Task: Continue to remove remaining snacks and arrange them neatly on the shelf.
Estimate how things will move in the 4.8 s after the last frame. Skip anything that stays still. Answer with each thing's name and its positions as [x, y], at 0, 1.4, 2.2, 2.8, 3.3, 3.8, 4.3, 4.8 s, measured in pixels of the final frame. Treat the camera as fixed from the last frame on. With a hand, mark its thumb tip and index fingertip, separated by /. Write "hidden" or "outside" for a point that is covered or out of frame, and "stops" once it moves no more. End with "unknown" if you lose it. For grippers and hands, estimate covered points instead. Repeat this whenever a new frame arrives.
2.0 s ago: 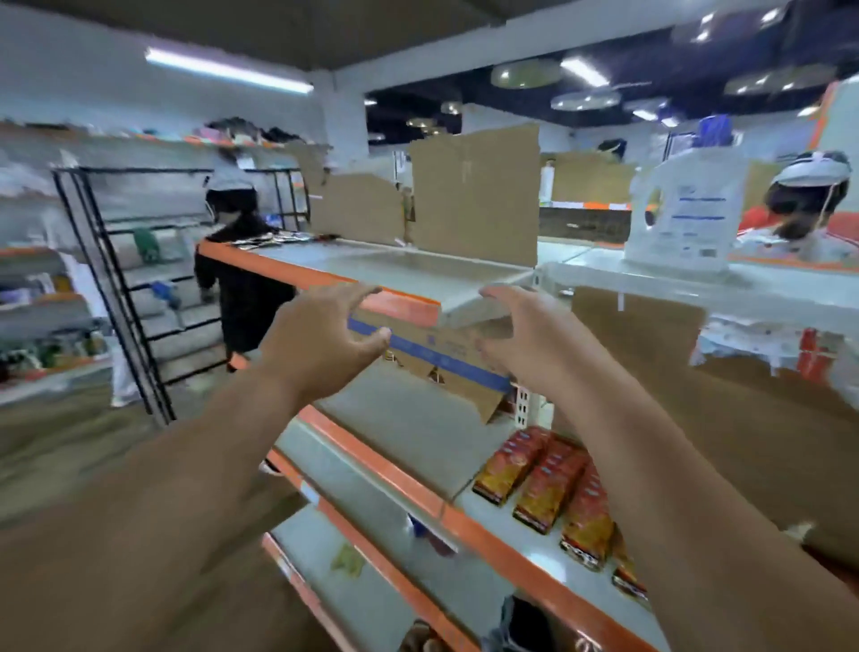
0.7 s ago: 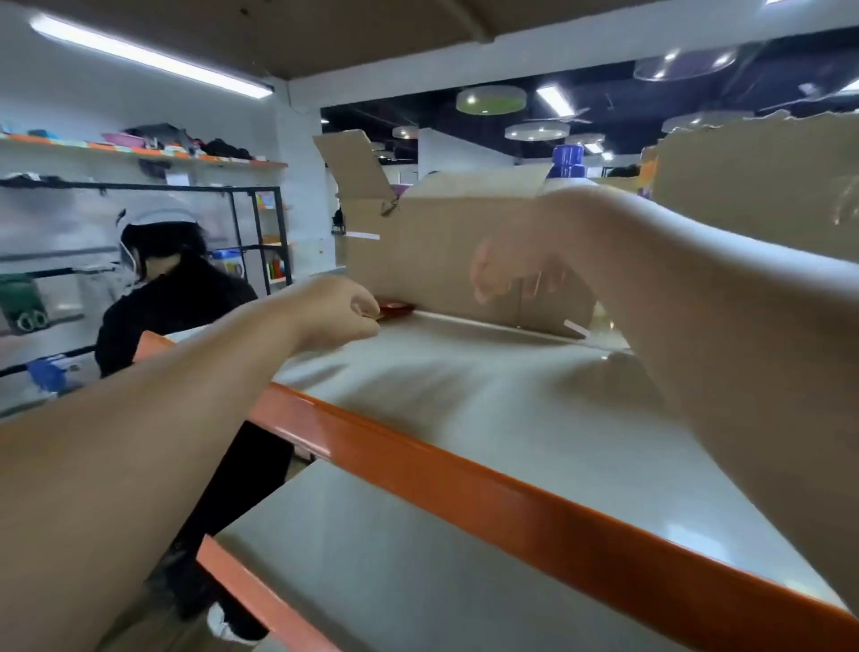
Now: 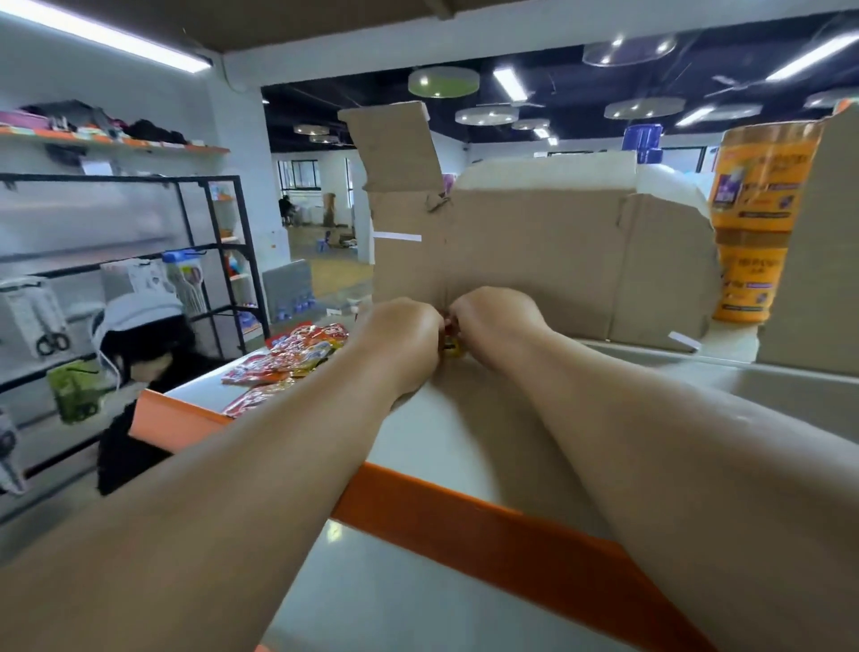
red Konchew snack packet: [448, 336] [477, 313] [415, 306] [420, 323] [437, 351] [491, 333] outside hidden
red Konchew snack packet: hidden [434, 399] [434, 399] [487, 336] [513, 365] [571, 289] outside hidden
left hand: [427, 345]/[433, 349] [460, 327]/[472, 281] [426, 312]/[408, 281] [427, 327]/[414, 314] [447, 354]/[436, 336] [496, 365]/[503, 318] outside unknown
right hand: [480, 331]/[465, 337] [489, 280]/[466, 279] [449, 332]/[481, 335] [474, 333]/[480, 308] [492, 383]/[501, 361] [578, 320]/[595, 293] outside unknown

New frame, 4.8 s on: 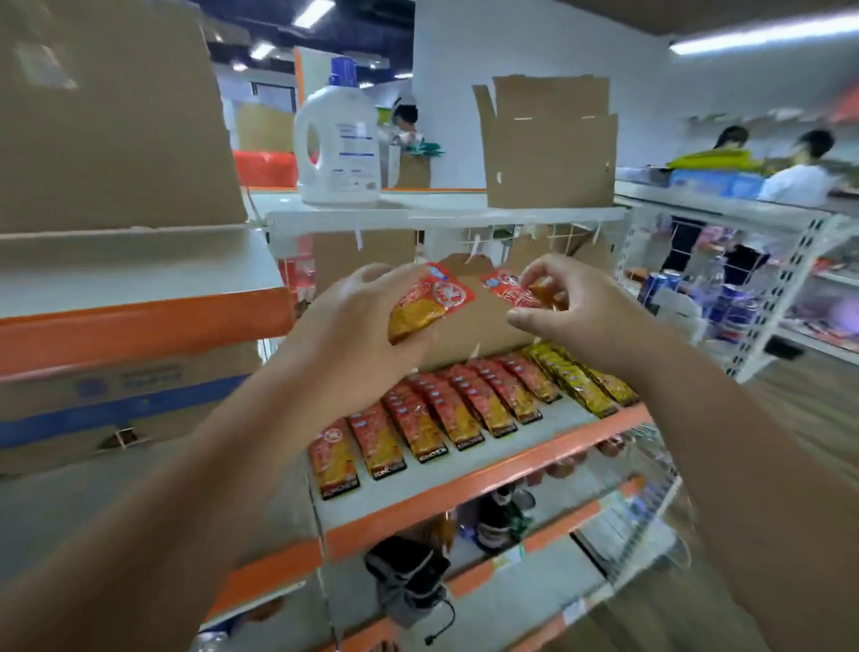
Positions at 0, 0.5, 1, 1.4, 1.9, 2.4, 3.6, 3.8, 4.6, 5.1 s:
red Konchew snack packet: [427, 302] [393, 389] [375, 413] [445, 406] [521, 412] [516, 412] [520, 414] [520, 414] [524, 415] [531, 415]
red Konchew snack packet: [517, 290] [456, 383] [434, 397] [489, 380] [547, 365] [542, 378] [542, 391] [542, 394] [545, 384] [544, 385]
left hand: [436, 322]/[428, 256] [396, 399]/[389, 371] [383, 424]/[364, 390] [452, 420]/[432, 396] [534, 422]/[511, 407] [531, 423]/[505, 409] [533, 424]/[508, 410] [533, 425]/[508, 410] [535, 426]/[514, 409] [540, 427]/[519, 407]
right hand: [505, 310]/[517, 289] [453, 399]/[455, 377] [428, 412]/[433, 388] [483, 395]/[483, 377] [537, 375]/[546, 370] [530, 384]/[536, 371] [525, 359]/[524, 364] [523, 362]/[523, 366] [529, 381]/[537, 370] [522, 378]/[534, 367]

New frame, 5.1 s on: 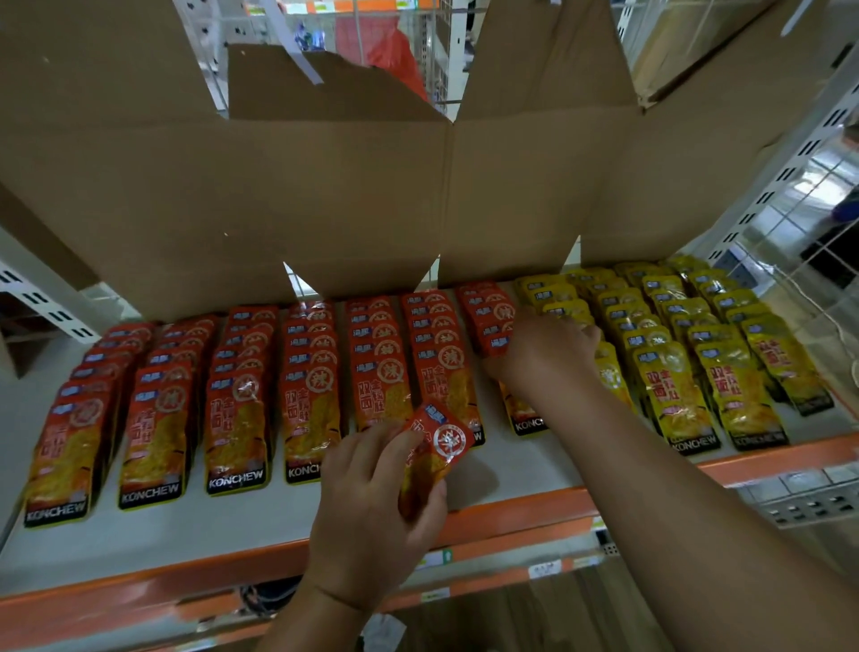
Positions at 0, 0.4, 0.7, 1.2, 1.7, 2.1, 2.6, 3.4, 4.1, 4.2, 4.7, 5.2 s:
red Konchew snack packet: [432, 454] [434, 455] [436, 455] [435, 454] [424, 441] [409, 419] [451, 421] [515, 377] stops
red Konchew snack packet: [513, 376] [509, 372] [510, 374] [510, 378] [504, 375] [504, 340] stops
left hand: [439, 484]/[416, 432] [440, 487]/[418, 436] [440, 488]/[418, 438] [442, 487]/[418, 437] [433, 472]/[408, 425] [427, 450]/[393, 410] [467, 488]/[445, 420] [461, 476]/[442, 423] [457, 475]/[442, 423] [456, 473]/[440, 424] [435, 449]/[415, 405] [268, 509]/[220, 425]
right hand: [479, 352]/[521, 327] [479, 342]/[520, 318] [478, 345]/[517, 317] [473, 353]/[518, 313] [474, 354]/[502, 342] [439, 422]/[439, 437] [440, 448]/[463, 387] [495, 387]/[535, 370] [493, 385]/[540, 365] [492, 385]/[540, 364] [466, 406]/[484, 373] [321, 492]/[344, 400]

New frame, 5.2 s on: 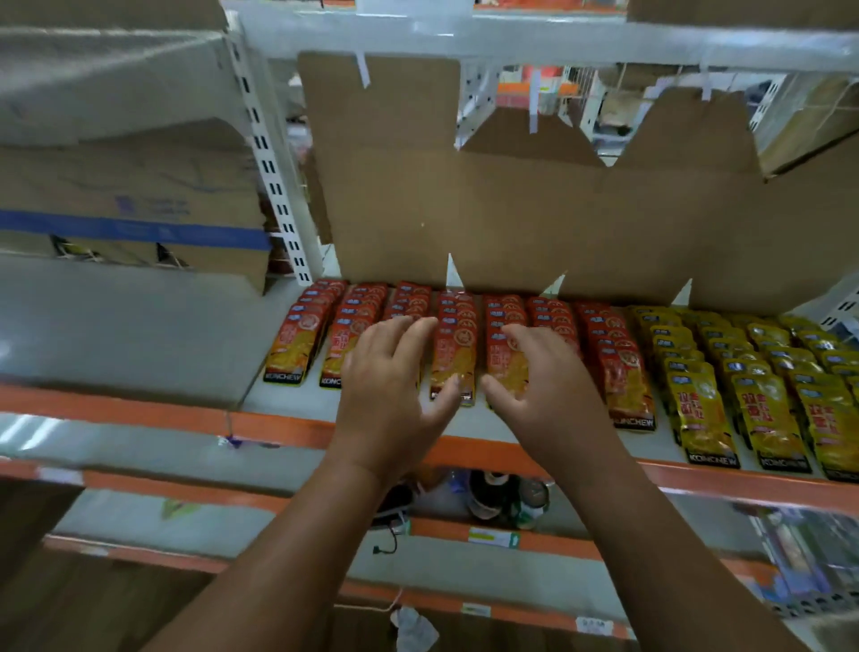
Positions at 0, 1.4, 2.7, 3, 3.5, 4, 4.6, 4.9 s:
left hand: [455, 374]/[429, 321] outside outside outside outside outside outside outside
right hand: [485, 376]/[506, 327] outside outside outside outside outside outside outside

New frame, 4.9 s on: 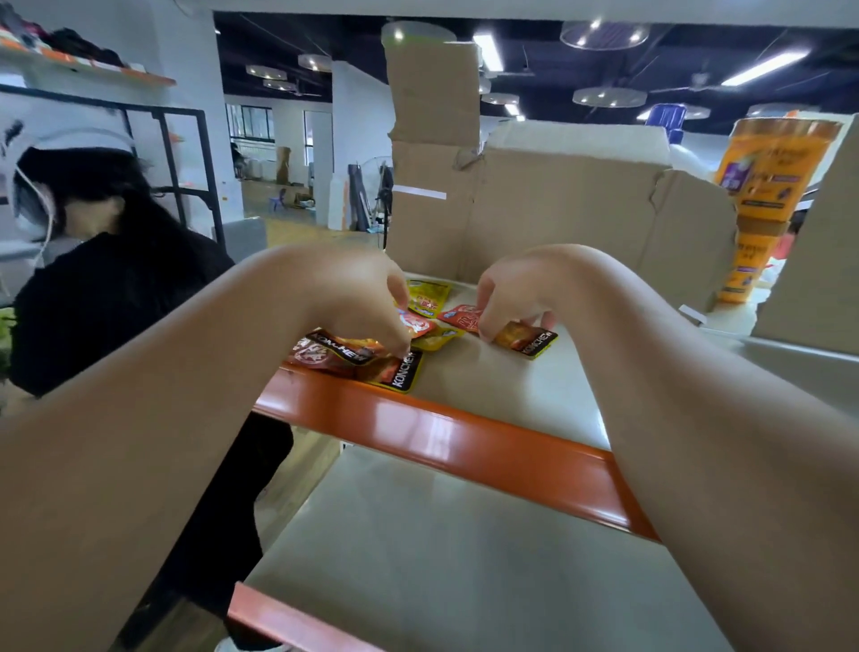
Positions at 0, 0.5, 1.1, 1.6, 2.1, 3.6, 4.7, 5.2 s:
red Konchew snack packet: [407, 327] [628, 288] hidden outside outside outside outside outside
red Konchew snack packet: [501, 329] [750, 309] hidden hidden outside outside outside outside
left hand: [406, 346]/[408, 303] [635, 317]/[618, 278] unknown
right hand: [480, 342]/[483, 320] [719, 319]/[730, 300] unknown

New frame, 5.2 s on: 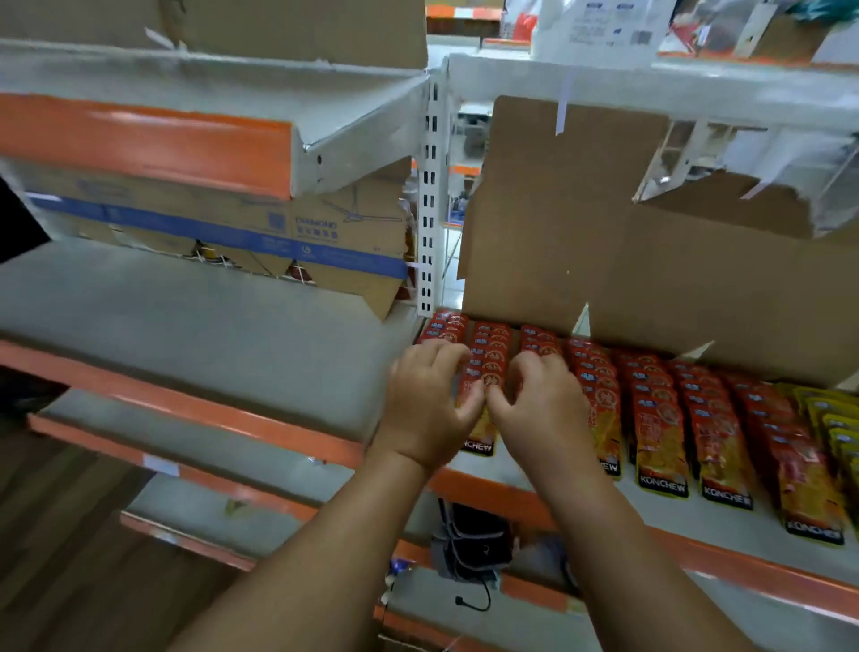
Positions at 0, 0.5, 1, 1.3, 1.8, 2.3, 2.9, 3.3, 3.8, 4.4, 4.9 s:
yellow Konchew snack packet: hidden hidden hidden hidden outside outside outside outside outside [15, 46] outside
left hand: [477, 380]/[466, 359] [459, 7]/outside outside outside outside outside outside outside outside outside outside
right hand: [488, 385]/[506, 380] [474, 51]/[501, 33] outside outside outside outside outside outside outside outside outside

